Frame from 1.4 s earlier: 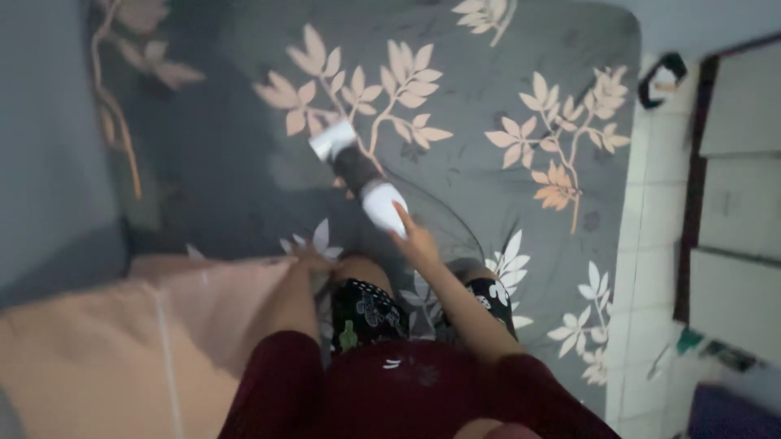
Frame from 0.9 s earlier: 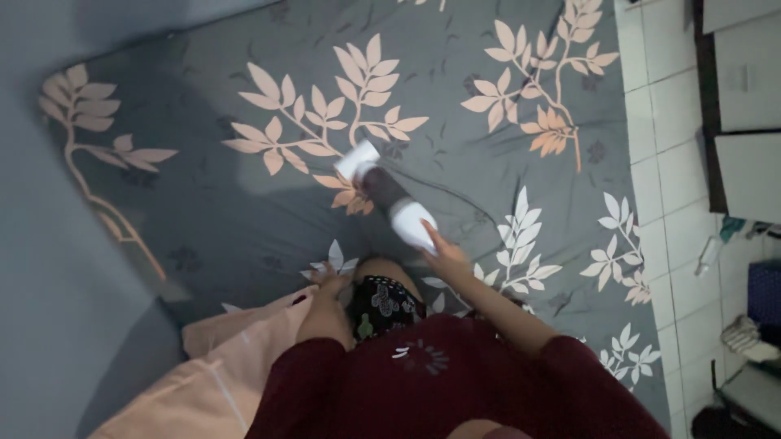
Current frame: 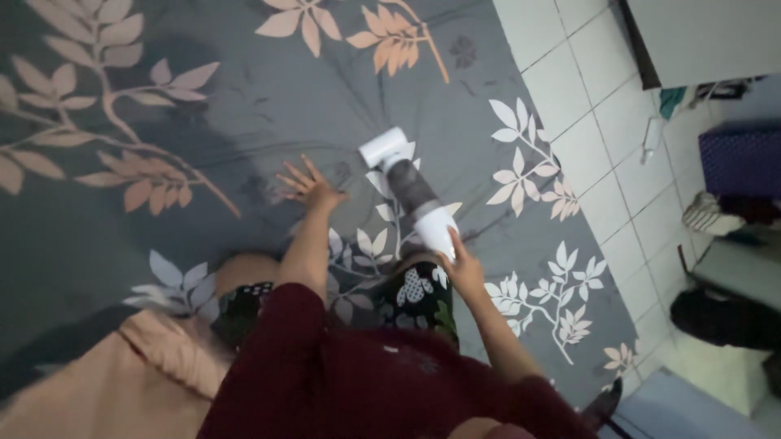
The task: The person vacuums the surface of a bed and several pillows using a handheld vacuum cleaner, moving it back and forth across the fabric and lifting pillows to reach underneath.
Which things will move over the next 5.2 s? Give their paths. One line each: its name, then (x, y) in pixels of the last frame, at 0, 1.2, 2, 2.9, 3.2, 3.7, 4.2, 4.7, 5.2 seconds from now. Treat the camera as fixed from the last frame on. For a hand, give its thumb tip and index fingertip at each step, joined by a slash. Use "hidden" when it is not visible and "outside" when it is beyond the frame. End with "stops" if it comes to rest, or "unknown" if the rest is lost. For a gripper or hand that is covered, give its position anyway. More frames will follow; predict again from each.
white handheld vacuum cleaner: (420, 202) (497, 204) (516, 169) (549, 144) (529, 192) (392, 254) (288, 269) (317, 317) (174, 337)
left hand: (347, 196)/(297, 157) (335, 190)/(277, 159) (376, 227)/(355, 200) (404, 253)/(384, 235) (397, 251)/(380, 234) (359, 283)/(341, 271) (314, 305)/(293, 294) (289, 320)/(279, 321) (286, 328)/(283, 328)
right hand: (433, 253)/(448, 225) (500, 250)/(519, 231) (506, 211)/(528, 189) (532, 179)/(560, 157) (536, 228)/(550, 199) (435, 266)/(421, 243) (345, 282)/(328, 253) (374, 320)/(353, 299) (244, 332)/(214, 312)

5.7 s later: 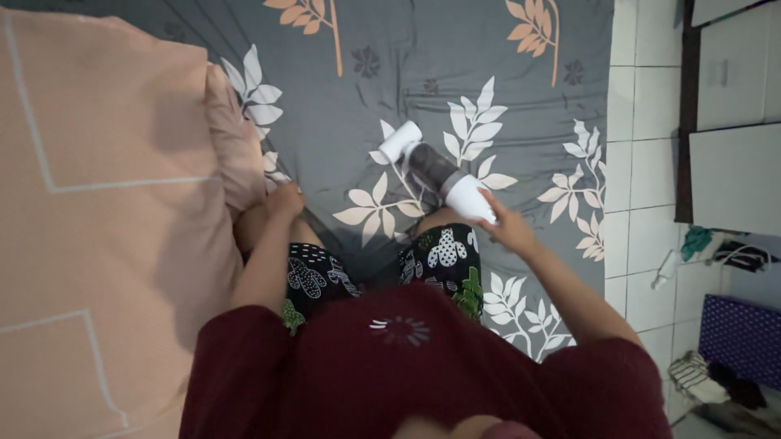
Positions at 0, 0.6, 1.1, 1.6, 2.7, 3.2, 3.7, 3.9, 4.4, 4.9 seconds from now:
white handheld vacuum cleaner: (444, 179) (353, 77) (510, 173) (532, 184) (532, 193) stops
peach pillow with white lines: (104, 219) (104, 219) (104, 219) (104, 219) (82, 220) (67, 159) outside outside outside outside
long peach bolster: outside outside outside outside outside outside outside outside outside (87, 241)
left hand: (304, 194)/(297, 192) (305, 194)/(296, 186) (351, 200)/(338, 182) (395, 207)/(390, 189) (130, 375)/(106, 412) (20, 284)/outside unknown
right hand: (470, 221)/(476, 186) (377, 130)/(389, 93) (512, 218)/(538, 195) (537, 226)/(546, 212) (320, 138)/(320, 112) (229, 46)/(227, 46) outside outside (446, 58)/(466, 22) (424, 33)/(428, 27)

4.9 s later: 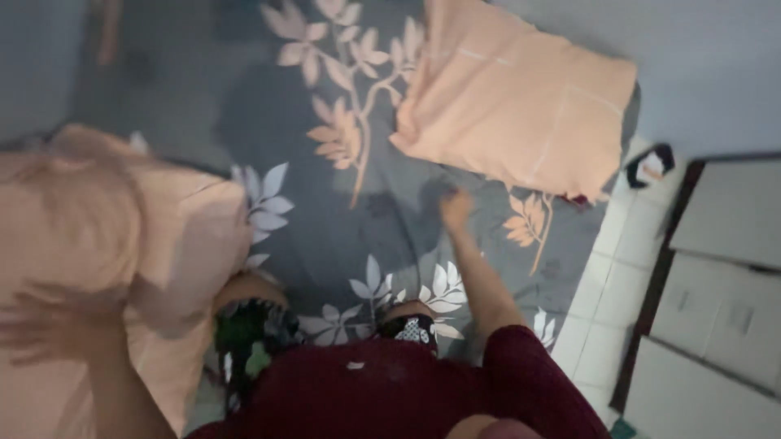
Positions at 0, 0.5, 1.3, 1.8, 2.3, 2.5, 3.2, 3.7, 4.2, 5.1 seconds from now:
peach pillow with white lines: (183, 256) (165, 282) (376, 188) (523, 196) (327, 9) (270, 22) stops
long peach bolster: (61, 268) (12, 363) outside outside outside outside (37, 284) (463, 140) (632, 71) (466, 148)
left hand: (151, 287)/(77, 275) (77, 322)/(3, 311) (269, 246)/(325, 248) (353, 222)/(388, 229) outside (141, 83)/(53, 69) (104, 222)/(92, 205) (368, 145)/(404, 118) unknown
right hand: (440, 195)/(446, 189) (196, 231)/(215, 207) (402, 226)/(385, 206) (593, 214)/(564, 163) (544, 84)/(529, 63) (453, 130)/(442, 127) (319, 268)/(315, 246) (387, 230)/(400, 200) (733, 54)/(763, 24) (330, 266)/(320, 253)

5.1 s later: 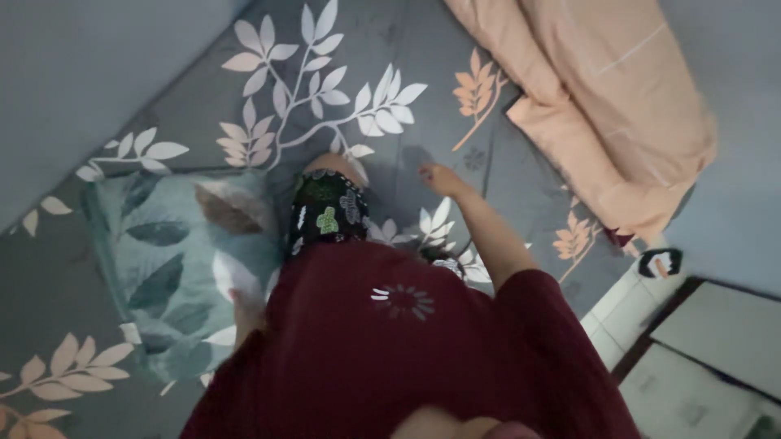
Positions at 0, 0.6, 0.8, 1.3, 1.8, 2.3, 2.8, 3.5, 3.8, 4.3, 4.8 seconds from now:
white handheld vacuum cleaner: (506, 312) (506, 312) (506, 312) (506, 312) (506, 312) (506, 312) (479, 332) (494, 304) (434, 205) (355, 132) (320, 75)
folded teal leaf-print blanket: (183, 268) (190, 275) (182, 272) (310, 103) (593, 41) (619, 92) stops
left hand: (252, 283)/(243, 278) (208, 346)/(206, 335) (148, 333)/(156, 321) (186, 86)/(206, 60) outside (415, 152)/(412, 136) (370, 180)/(369, 162) (281, 157)/(269, 144) (277, 161)/(262, 142) (277, 164)/(241, 127) (277, 165)/(240, 130)
right hand: (419, 180)/(414, 167) (265, 202)/(266, 169) (230, 218)/(239, 209) (476, 194)/(461, 186) (660, 123)/(656, 123) (524, 271)/(536, 271) (466, 340)/(488, 351) (488, 338)/(482, 333) (452, 245)/(446, 244) (367, 166)/(373, 153) (332, 116)/(345, 93)

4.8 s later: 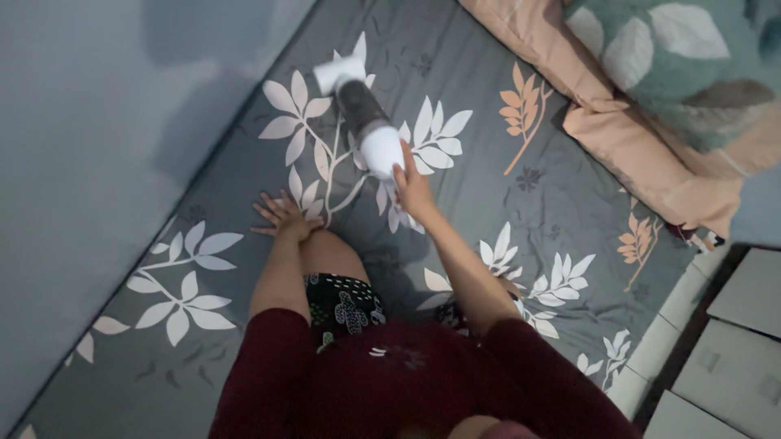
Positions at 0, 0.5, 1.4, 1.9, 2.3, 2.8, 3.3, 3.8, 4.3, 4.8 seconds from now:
white handheld vacuum cleaner: (369, 123) (420, 231) (378, 215) (346, 172) (454, 250) (430, 79) (451, 219) (496, 139) (508, 374) (565, 344)
left hand: (325, 221)/(280, 189) (325, 204)/(295, 186) (309, 187)/(302, 185) (300, 182)/(301, 183) (301, 187)/(301, 190) (307, 193)/(310, 194) (327, 195)/(335, 161) (324, 172)/(323, 160) (424, 285)/(447, 248) (419, 302)/(439, 251)
right hand: (396, 171)/(406, 143) (443, 268)/(451, 244) (409, 240)/(414, 214) (380, 201)/(384, 174) (471, 285)/(484, 266) (419, 129)/(450, 107) (416, 277)/(449, 262) (447, 176)/(481, 168) (459, 398)/(485, 394) (505, 354)/(530, 363)

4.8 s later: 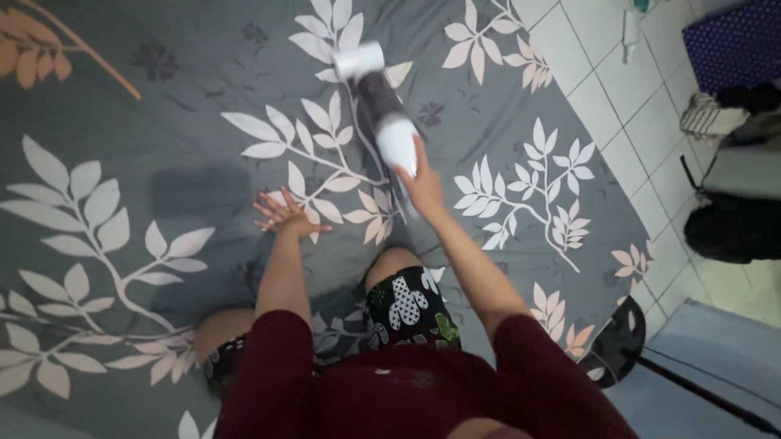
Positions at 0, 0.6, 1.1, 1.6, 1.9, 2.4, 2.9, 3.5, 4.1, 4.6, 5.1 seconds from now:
white handheld vacuum cleaner: (386, 113) (459, 174) (487, 60) (502, 84) (526, 204) (515, 227) (422, 93) (374, 244) (245, 300) (235, 341) outside
left hand: (330, 228)/(280, 186) (327, 227)/(274, 188) (324, 227)/(269, 190) (324, 229)/(269, 191) (350, 229)/(320, 193) (397, 227)/(399, 220) (405, 229)/(406, 226) (272, 311)/(253, 315) (245, 341)/(233, 345) (201, 421)/(193, 426) (226, 395)/(202, 412)
right hand: (398, 169)/(420, 137) (458, 223)/(486, 200) (479, 105)/(509, 84) (498, 133)/(527, 111) (525, 249)/(549, 231) (532, 274)/(545, 247) (440, 144)/(452, 105) (428, 262)/(408, 232) (311, 310)/(288, 275) (298, 341)/(266, 316) (188, 422)/(136, 419)

